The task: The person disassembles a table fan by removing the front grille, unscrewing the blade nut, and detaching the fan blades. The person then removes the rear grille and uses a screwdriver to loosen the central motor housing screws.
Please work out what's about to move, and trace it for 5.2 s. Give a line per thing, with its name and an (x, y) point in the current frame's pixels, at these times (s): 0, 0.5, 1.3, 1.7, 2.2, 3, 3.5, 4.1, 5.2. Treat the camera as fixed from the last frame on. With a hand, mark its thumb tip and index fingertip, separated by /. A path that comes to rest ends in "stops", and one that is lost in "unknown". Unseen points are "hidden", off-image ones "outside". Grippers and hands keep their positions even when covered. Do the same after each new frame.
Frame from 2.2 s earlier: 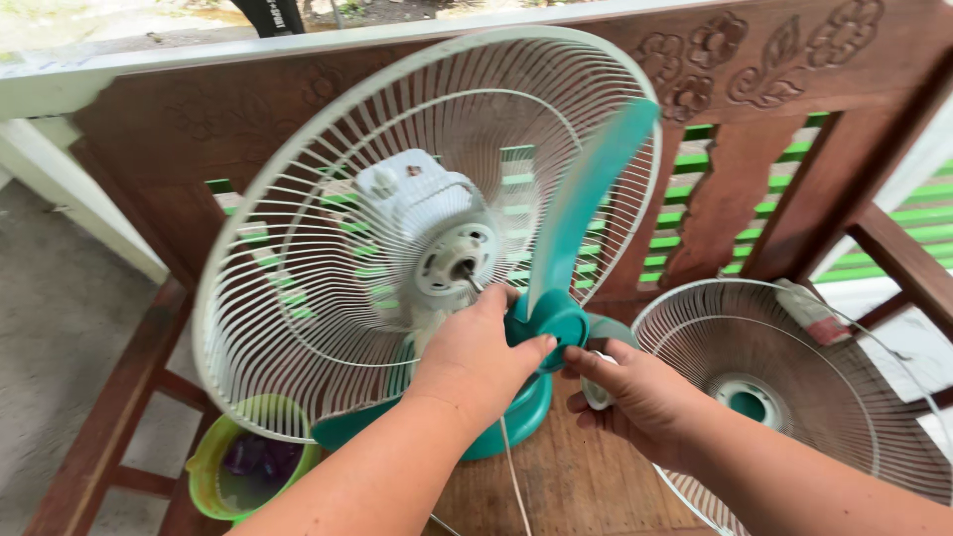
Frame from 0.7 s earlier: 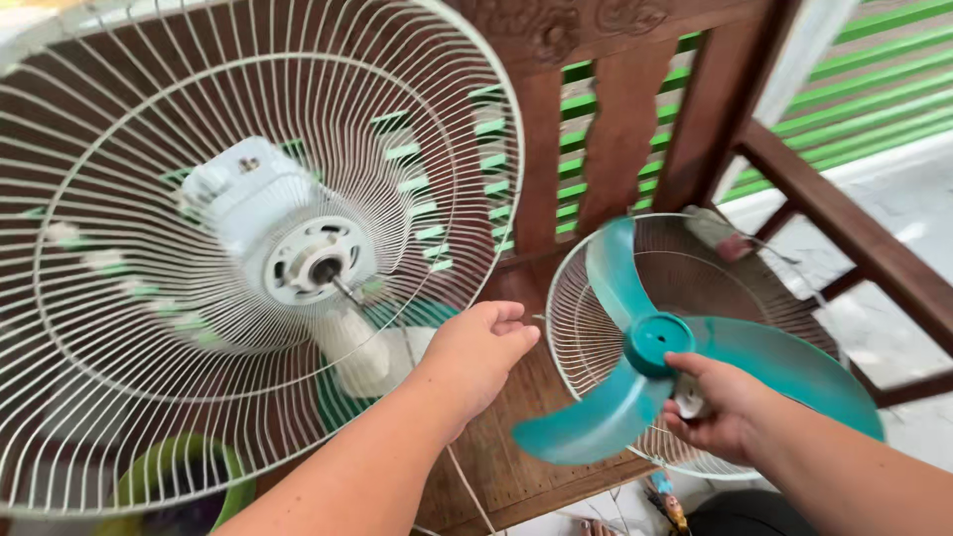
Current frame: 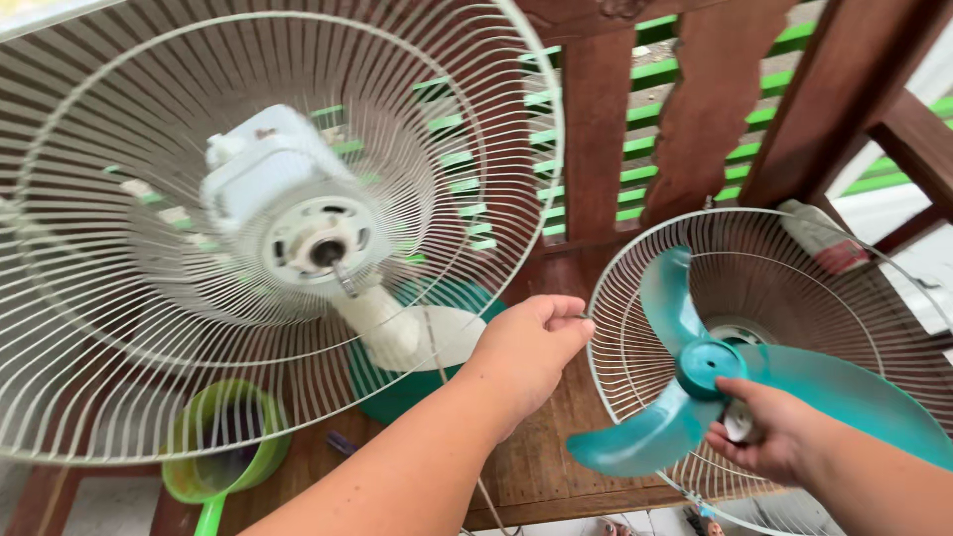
teal three-blade fan propeller: (710, 366) (704, 379) (612, 470) stops
white plastic blade nut: (739, 423) (767, 396) (689, 328) hidden hidden hidden hidden hidden hidden
table fan with white rear grille and teal base: (317, 241) (317, 241) (317, 241) (314, 251) (307, 259) (299, 257) (304, 252) (252, 264) (285, 266)
left hand: (589, 326)/(579, 310) (611, 321)/(602, 311) (335, 307)/(356, 304) (193, 290)/(195, 282) (219, 304)/(231, 314) (223, 299)/(255, 314) outside outside outside
right hand: (723, 382)/(723, 408) (766, 356)/(753, 377) (443, 302)/(428, 313) (349, 289)/(340, 305) (346, 295)/(339, 314) (401, 267)/(405, 271) (343, 294)/(337, 311) (357, 287)/(351, 306) (355, 272)/(354, 302)

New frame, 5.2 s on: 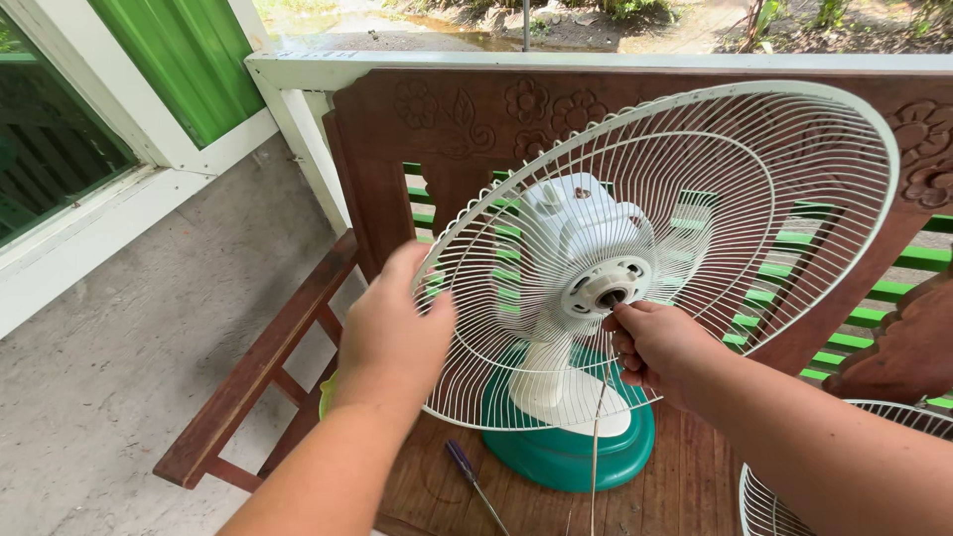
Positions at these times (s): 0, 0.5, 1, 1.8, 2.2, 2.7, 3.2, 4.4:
table fan with white rear grille and teal base: (608, 286) (605, 286) (599, 286) (589, 291) (592, 300) (583, 297) (593, 304) (584, 300)
left hand: (443, 299)/(427, 252) (421, 353)/(436, 304) (425, 354)/(434, 306) (402, 285)/(390, 286) (404, 294)/(394, 297) (379, 306)/(348, 322) (502, 339)/(486, 330) (564, 302)/(584, 320)
right hand: (618, 308)/(608, 330) (618, 304)/(611, 326) (616, 304)/(612, 326) (585, 326)/(573, 336) (592, 336)/(577, 347) (645, 347)/(627, 350) (706, 354)/(700, 337) (636, 316)/(622, 317)

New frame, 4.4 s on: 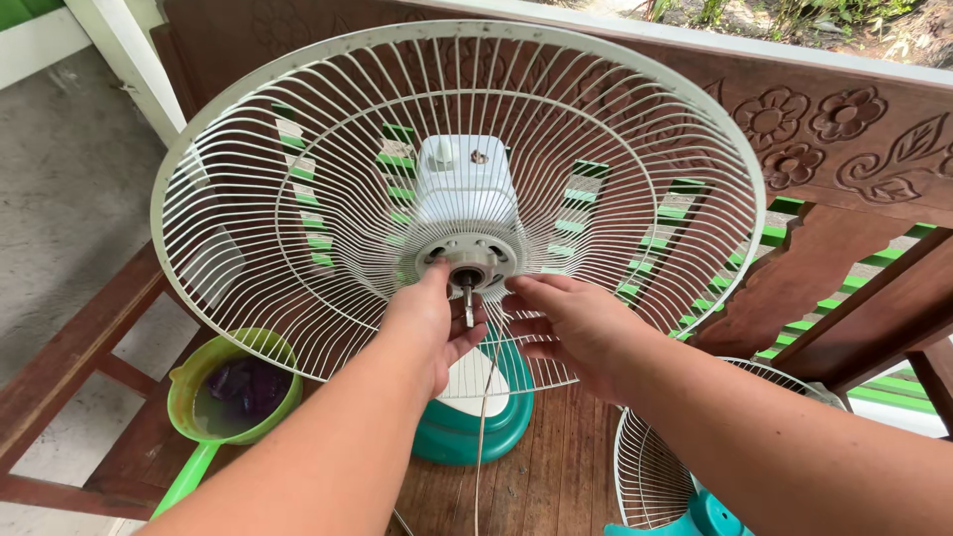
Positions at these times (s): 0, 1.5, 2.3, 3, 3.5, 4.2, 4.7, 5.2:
table fan with white rear grille and teal base: (466, 262) (461, 245) (421, 214) (419, 207) (380, 182) (392, 187) (397, 184) (414, 194)
left hand: (444, 264)/(466, 284) (433, 243)/(431, 263) outside/(407, 32) outside/(380, 17) outside outside/(372, 4) outside/(386, 12) outside
right hand: (519, 282)/(505, 283) (490, 256)/(462, 288) (497, 241)/(456, 267) (500, 245)/(461, 279) (451, 215)/(419, 254) (425, 236)/(415, 276) (424, 224)/(408, 270) (427, 248)/(423, 282)

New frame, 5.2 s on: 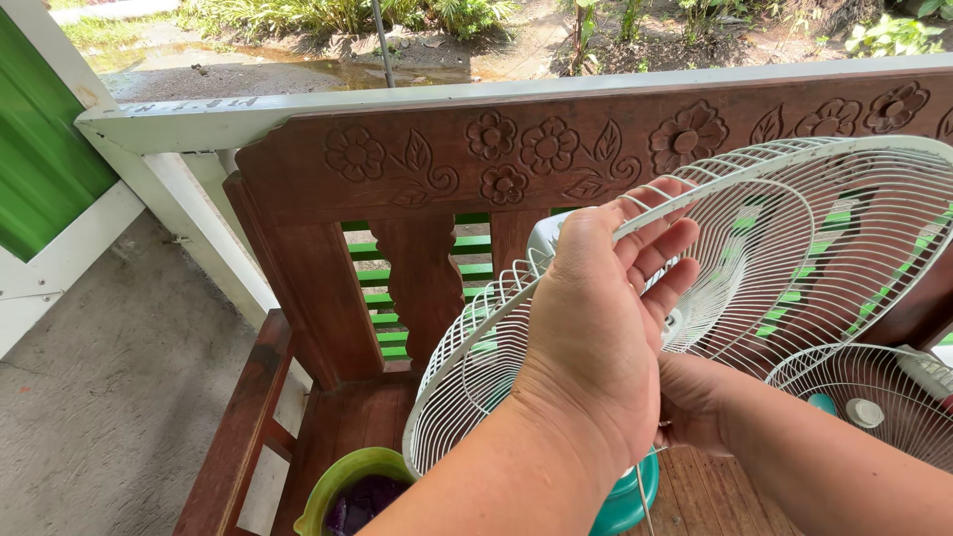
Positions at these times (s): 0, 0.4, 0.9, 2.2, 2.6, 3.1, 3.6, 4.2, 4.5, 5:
table fan with white rear grille and teal base: (666, 328) (657, 324) (667, 326) (679, 313) (682, 318) (678, 323) (670, 331) (647, 316) stops
left hand: (609, 208)/(667, 193) (607, 208)/(664, 195) (614, 207)/(678, 194) (612, 206)/(675, 195) (607, 209)/(669, 196) (602, 210)/(671, 197) (596, 203)/(660, 193) (582, 182)/(655, 171) (590, 184)/(665, 175) (593, 168)/(665, 178)
right hand: (611, 348)/(606, 377) (637, 334)/(633, 361) (673, 323)/(640, 367) (658, 315)/(618, 351) (621, 328)/(600, 359) (605, 346)/(599, 371) (600, 359)/(594, 380) (617, 360)/(633, 357) (616, 356)/(632, 345) (646, 325)/(625, 337)

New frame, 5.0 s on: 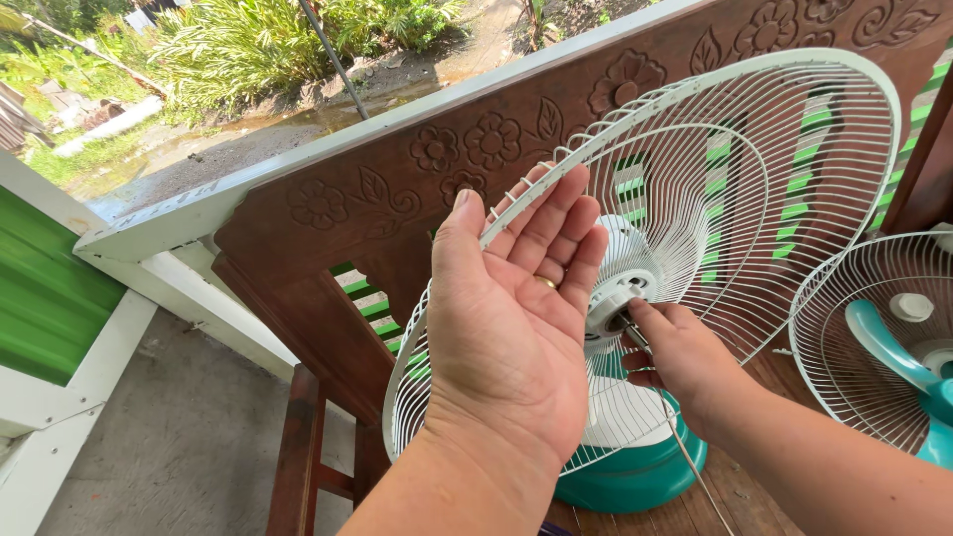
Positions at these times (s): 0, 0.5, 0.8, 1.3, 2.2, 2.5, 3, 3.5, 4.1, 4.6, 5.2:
table fan with white rear grille and teal base: (619, 298) (634, 295) (627, 303) (624, 305) (612, 306) (609, 310) (606, 312) (602, 304) (605, 302) (607, 299) (585, 316)
left hand: (464, 196)/(548, 177) (587, 222)/(626, 216) (585, 310)/(602, 316) (607, 311)/(632, 331) (580, 323)/(631, 334) (576, 322)/(627, 333) (576, 318)/(621, 331) (569, 318)/(633, 328) (578, 312)/(620, 319) (585, 300)/(613, 312) (571, 321)/(585, 348)
right hand: (635, 300)/(624, 316) (641, 295)/(617, 324) (644, 292)/(620, 339) (645, 290)/(638, 348) (631, 282)/(631, 335) (624, 283)/(630, 336) (640, 294)/(633, 341) (623, 285)/(634, 337) (638, 284)/(641, 337) (646, 292)/(643, 335) (624, 300)/(628, 348)

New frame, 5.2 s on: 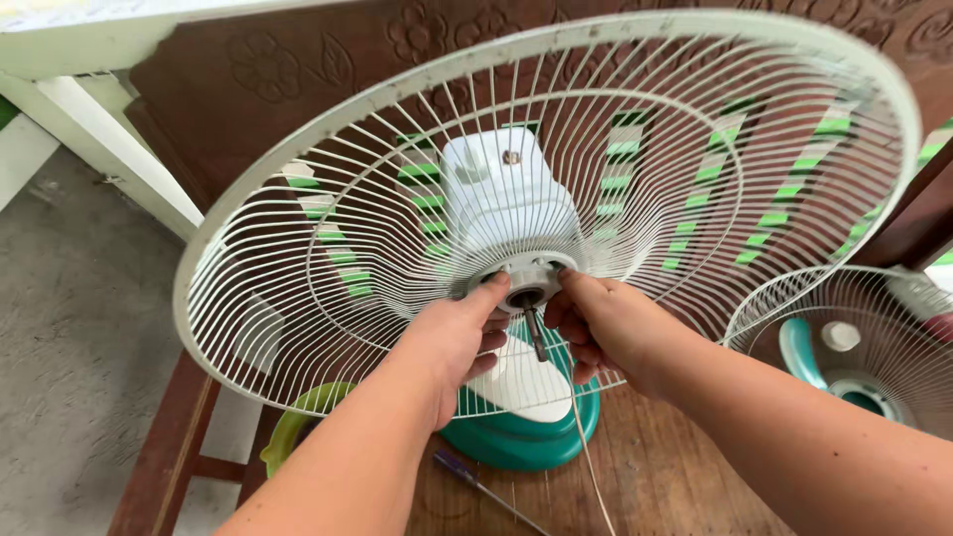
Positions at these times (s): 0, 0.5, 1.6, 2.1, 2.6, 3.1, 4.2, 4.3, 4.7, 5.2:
table fan with white rear grille and teal base: (521, 278) (509, 318) (509, 318) (509, 318) (509, 318) (509, 318) (545, 339) (546, 332) (543, 317) (545, 324)
left hand: (503, 281)/(511, 311) (476, 324)/(499, 315) outside/(552, 535) outside outside (459, 429)/(480, 409) (529, 364)/(524, 392) (530, 356)/(521, 393) (522, 339)/(534, 376) (519, 345)/(548, 369)
right hand: (565, 274)/(553, 324) (562, 354)/(548, 334) outside outside outside (651, 455)/(578, 491) (586, 354)/(532, 401) (590, 354)/(535, 399) (605, 354)/(548, 382) (585, 342)/(546, 382)

